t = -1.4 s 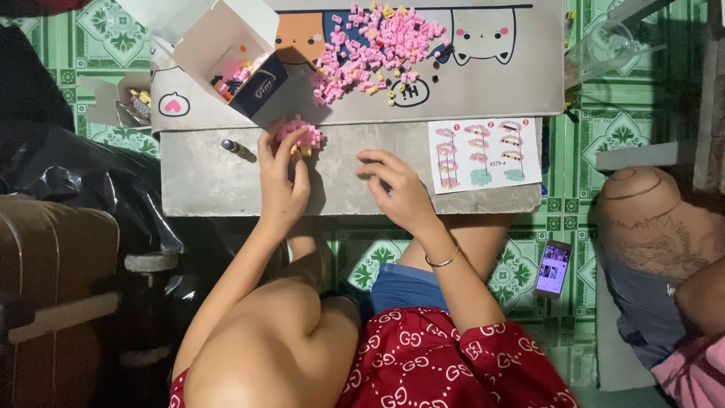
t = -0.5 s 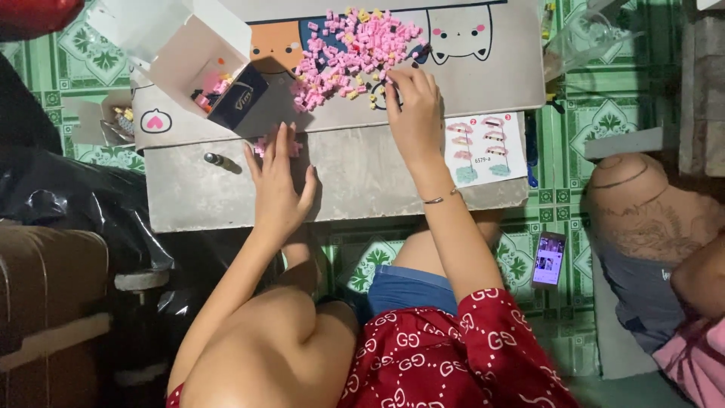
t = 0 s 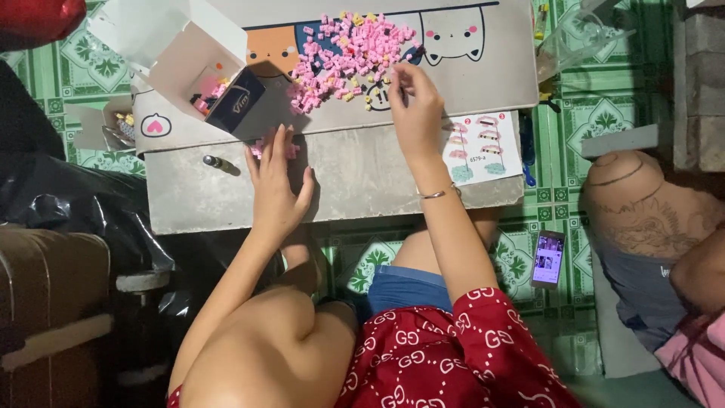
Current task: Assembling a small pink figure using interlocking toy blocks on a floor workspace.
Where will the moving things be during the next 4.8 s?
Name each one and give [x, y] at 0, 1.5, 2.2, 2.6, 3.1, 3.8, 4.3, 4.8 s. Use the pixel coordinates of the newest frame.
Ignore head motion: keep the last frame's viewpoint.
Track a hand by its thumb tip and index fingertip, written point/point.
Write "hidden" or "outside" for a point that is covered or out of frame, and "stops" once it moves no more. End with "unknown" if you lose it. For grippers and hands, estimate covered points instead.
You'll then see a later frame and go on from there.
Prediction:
small pink block: hidden hidden hidden [315, 91] [325, 118] [340, 158] [355, 161] [350, 168]
left hand: [308, 169]/[286, 128] [305, 169]/[288, 132] [306, 170]/[293, 136] [305, 171]/[294, 138] [304, 173]/[300, 143] [332, 178]/[330, 156] [340, 164]/[336, 160] [329, 174]/[330, 169]
right hand: [395, 80]/[393, 68] [325, 101]/[320, 97] [318, 90]/[317, 91] [315, 94]/[313, 93] [335, 141]/[329, 138] [344, 160]/[340, 156] [356, 169]/[354, 155] [352, 171]/[349, 168]

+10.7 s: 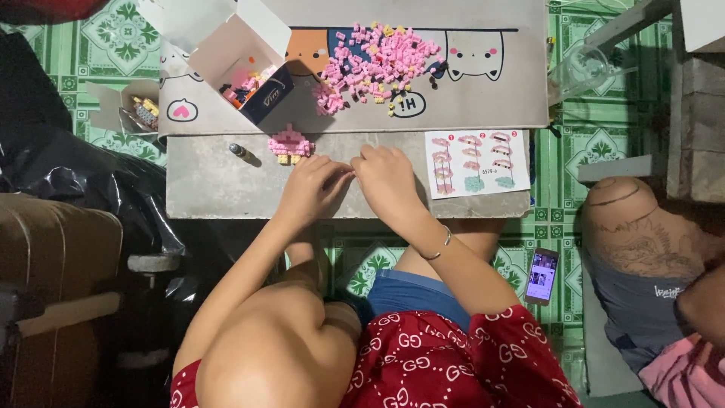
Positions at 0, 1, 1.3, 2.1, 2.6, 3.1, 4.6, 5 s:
right hand: [359, 169]/[358, 171] [360, 177]/[360, 172] [360, 177]/[361, 173] [369, 167]/[368, 155] [391, 95]/[388, 90] [390, 86]/[391, 89] [375, 173]/[371, 169] [383, 167]/[379, 162]

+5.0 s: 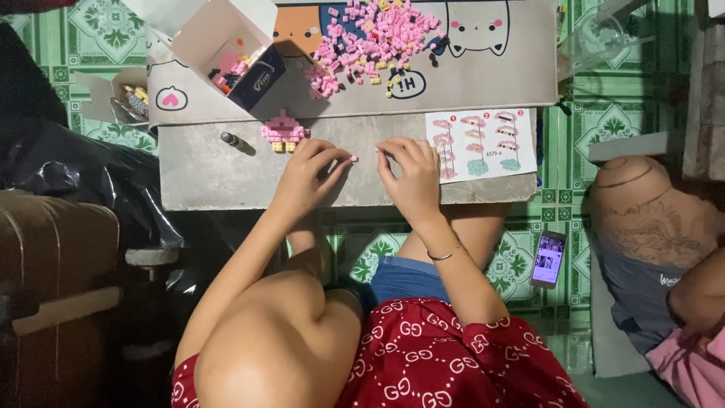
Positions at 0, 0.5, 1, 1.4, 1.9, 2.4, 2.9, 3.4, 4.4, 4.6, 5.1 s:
tiny yellow block: [389, 94] [389, 94] [392, 124] [394, 147] [357, 162] stops
right hand: [381, 153]/[377, 147] [384, 104]/[395, 96] [400, 138]/[402, 136] [397, 153]/[398, 148] [362, 166]/[357, 161] [359, 167]/[357, 164] [359, 166]/[358, 166] [393, 101]/[392, 94] [379, 159]/[371, 158] [379, 165]/[375, 169] [376, 166]/[376, 163]

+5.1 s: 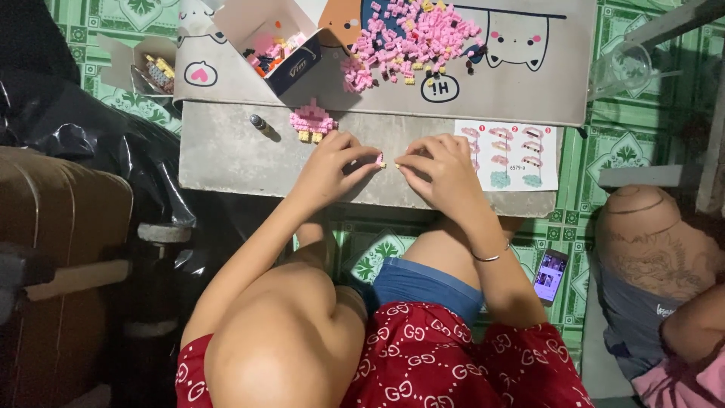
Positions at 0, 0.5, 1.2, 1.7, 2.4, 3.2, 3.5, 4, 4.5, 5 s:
small pink brick: [408, 150] [408, 150] [408, 150] [408, 150] [408, 150] [408, 150] [408, 150] [408, 150] [406, 150] [389, 158]
tiny yellow block: [397, 165] [384, 157] [383, 157] [382, 156] [386, 154] [383, 156] [382, 157] [385, 157] [386, 158] hidden
right hand: [402, 166]/[402, 163] [388, 158]/[389, 156] [387, 159]/[388, 157] [387, 159]/[388, 158] [391, 157]/[391, 153] [387, 159]/[387, 157] [386, 157]/[388, 158] [404, 150]/[410, 129] [409, 152]/[409, 149] [395, 160]/[393, 156]

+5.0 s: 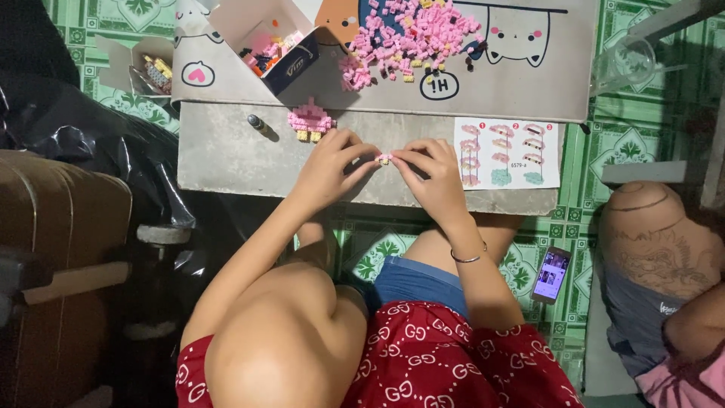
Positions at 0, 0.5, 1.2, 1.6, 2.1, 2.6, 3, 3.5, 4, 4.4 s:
small pink block: hidden hidden hidden [404, 68] [408, 158] [394, 160] stops
right hand: [394, 159]/[392, 155] [394, 160]/[392, 159] [401, 76]/[409, 73] [408, 74]/[404, 67] [413, 169]/[407, 165] [397, 163]/[396, 159] [396, 165]/[394, 162] [396, 165]/[392, 162] [397, 179]/[391, 165] [403, 169]/[404, 146]

